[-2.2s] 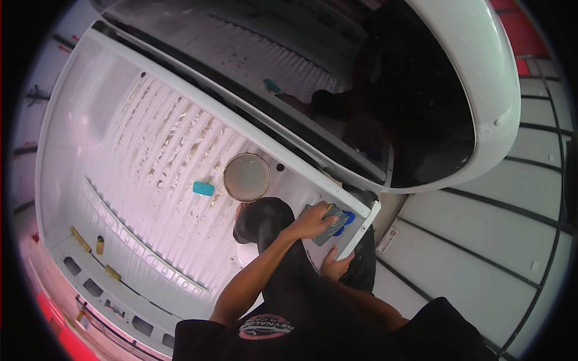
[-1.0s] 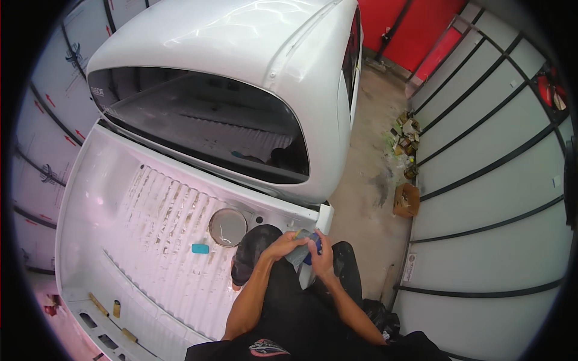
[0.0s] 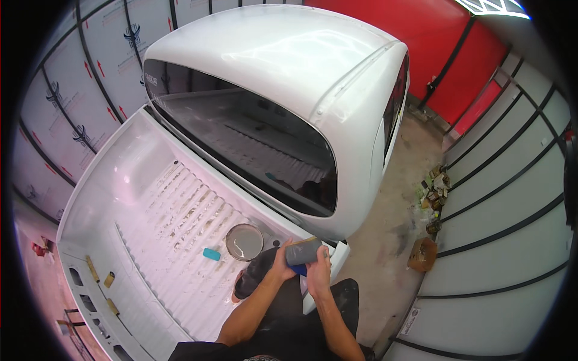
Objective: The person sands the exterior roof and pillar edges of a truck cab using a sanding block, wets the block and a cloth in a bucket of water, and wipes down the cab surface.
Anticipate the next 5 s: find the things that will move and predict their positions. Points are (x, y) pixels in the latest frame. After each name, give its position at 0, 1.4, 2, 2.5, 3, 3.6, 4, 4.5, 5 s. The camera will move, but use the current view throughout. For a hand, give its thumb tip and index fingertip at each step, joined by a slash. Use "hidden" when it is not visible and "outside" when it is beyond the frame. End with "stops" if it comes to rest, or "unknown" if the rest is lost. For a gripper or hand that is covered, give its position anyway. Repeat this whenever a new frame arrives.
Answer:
gray and yellow sanding block: (303, 253) (383, 85) (378, 79) (368, 78) (377, 72) (391, 76) (389, 73) (381, 78) (366, 70)
blue cloth: (300, 268) (212, 54) (242, 84) (243, 246) (242, 266) (260, 254) (257, 261) (263, 261) (234, 250)
left hand: (292, 239)/(310, 241) (212, 49)/(215, 42) (240, 94)/(240, 83) (230, 229)/(236, 234) (222, 254)/(232, 258) (255, 254)/(248, 250) (260, 264)/(257, 255) (263, 262)/(259, 260) (228, 245)/(235, 242)
right hand: (327, 247)/(319, 244) (395, 78)/(394, 80) (382, 78)/(381, 82) (377, 79)/(380, 85) (384, 75)/(387, 78) (393, 73)/(395, 75) (391, 70)/(394, 75) (385, 74)/(389, 80) (376, 74)/(380, 79)

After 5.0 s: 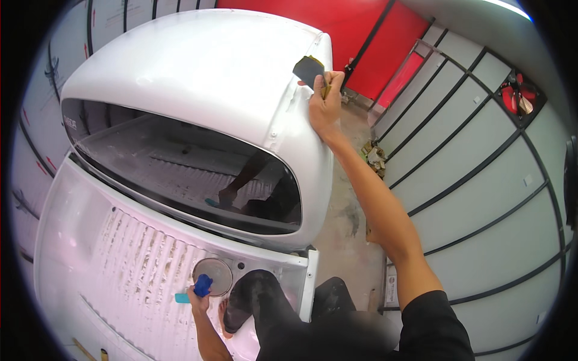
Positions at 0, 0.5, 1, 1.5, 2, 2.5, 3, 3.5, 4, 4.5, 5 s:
gray and yellow sanding block: (311, 73) (290, 76) (272, 103) (275, 145) (280, 128) (295, 101) (297, 124) (288, 122) (303, 103) (277, 145) (286, 115)
blue cloth: (203, 285) (195, 280) (181, 262) (293, 94) (256, 99) (269, 106) (274, 109) (271, 107) (258, 105) (247, 106) (245, 109)
left hand: (196, 282)/(201, 277) (188, 273)/(192, 270) (163, 243)/(177, 242) (295, 73)/(293, 77) (266, 92)/(258, 91) (276, 110)/(270, 94) (280, 113)/(268, 95) (281, 110)/(266, 94) (263, 103)/(247, 92) (251, 106)/(236, 96) (250, 108)/(237, 98)
right hand: (322, 76)/(327, 81) (298, 93)/(306, 83) (277, 121)/(288, 108) (274, 148)/(277, 114) (275, 140)/(289, 110) (289, 112)/(292, 93) (292, 131)/(297, 108) (290, 125)/(289, 108) (297, 114)/(300, 97) (276, 149)/(281, 120) (280, 134)/(289, 107)

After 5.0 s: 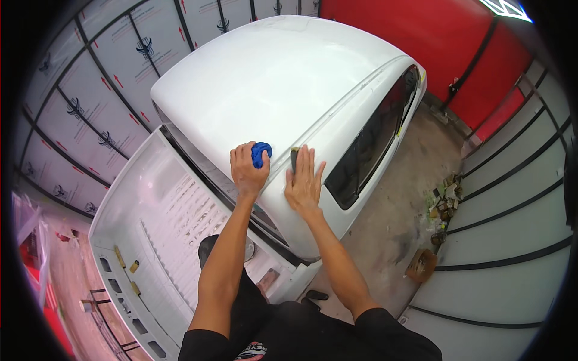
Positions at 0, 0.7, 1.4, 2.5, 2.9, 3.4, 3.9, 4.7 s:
gray and yellow sanding block: (297, 160) (303, 154) (284, 179) (308, 154) (310, 169) (303, 197) (330, 160) (319, 175)
right hand: (287, 175)/(302, 153) (289, 168)/(306, 147) (280, 184)/(294, 160) (295, 169)/(311, 150) (296, 177)/(314, 160) (296, 197)/(315, 180) (315, 169)/(334, 156) (311, 175)/(330, 161)

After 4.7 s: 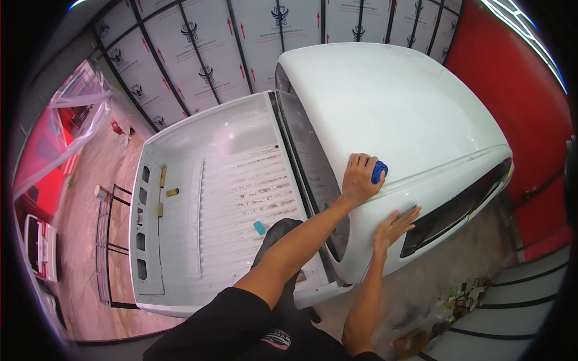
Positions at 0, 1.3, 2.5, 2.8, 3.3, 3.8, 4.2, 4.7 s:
gray and yellow sanding block: (404, 215) (408, 216) (420, 207) (397, 205) (400, 192) (356, 209) (359, 212) (395, 191)
blue cloth: (378, 171) (382, 172) (374, 169) (368, 168) (373, 167) (366, 164) (367, 166) (372, 168)
left hand: (382, 174)/(377, 163) (385, 175)/(379, 163) (375, 170)/(372, 159) (374, 170)/(371, 159) (373, 166)/(371, 156) (367, 165)/(364, 154) (369, 166)/(366, 155) (374, 167)/(371, 156)
right hand: (398, 212)/(417, 208) (400, 213)/(421, 211) (404, 203)/(424, 205) (386, 206)/(409, 204) (382, 199)/(405, 190) (350, 210)/(374, 197) (352, 214)/(376, 202) (382, 195)/(403, 185)

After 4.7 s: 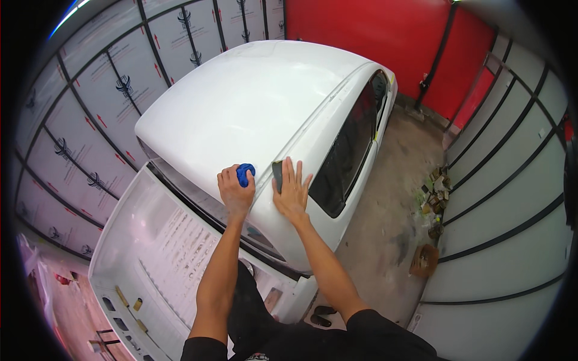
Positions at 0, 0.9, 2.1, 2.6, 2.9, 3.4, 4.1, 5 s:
gray and yellow sanding block: (279, 177) (267, 202) (269, 209) (283, 190) (277, 213) (300, 184) (284, 196) (272, 206)
right hand: (271, 188)/(282, 167) (261, 205)/(276, 184) (264, 207)/(280, 187) (269, 198)/(291, 178) (264, 213)/(292, 195) (277, 192)/(308, 179) (267, 205)/(295, 186) (254, 214)/(283, 191)

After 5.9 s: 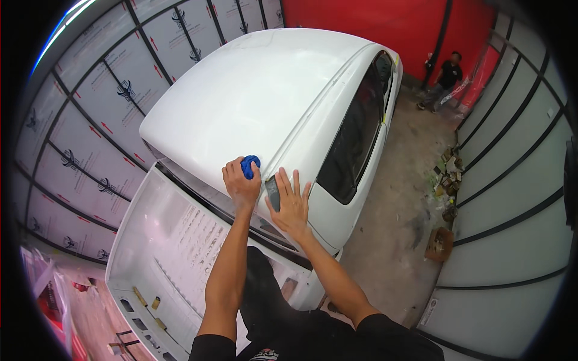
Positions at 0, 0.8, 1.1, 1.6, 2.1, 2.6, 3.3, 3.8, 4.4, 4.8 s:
gray and yellow sanding block: (275, 192) (277, 175) (272, 179) (279, 197) (275, 189) (282, 180) (282, 175) (263, 209) (289, 183) (293, 192)
right hand: (269, 196)/(280, 171) (271, 190)/(282, 166) (264, 191)/(281, 163) (273, 206)/(284, 183) (269, 199)/(281, 175) (274, 190)/(287, 168) (275, 185)/(289, 163) (257, 218)/(272, 193) (275, 187)/(302, 169) (275, 195)/(306, 177)

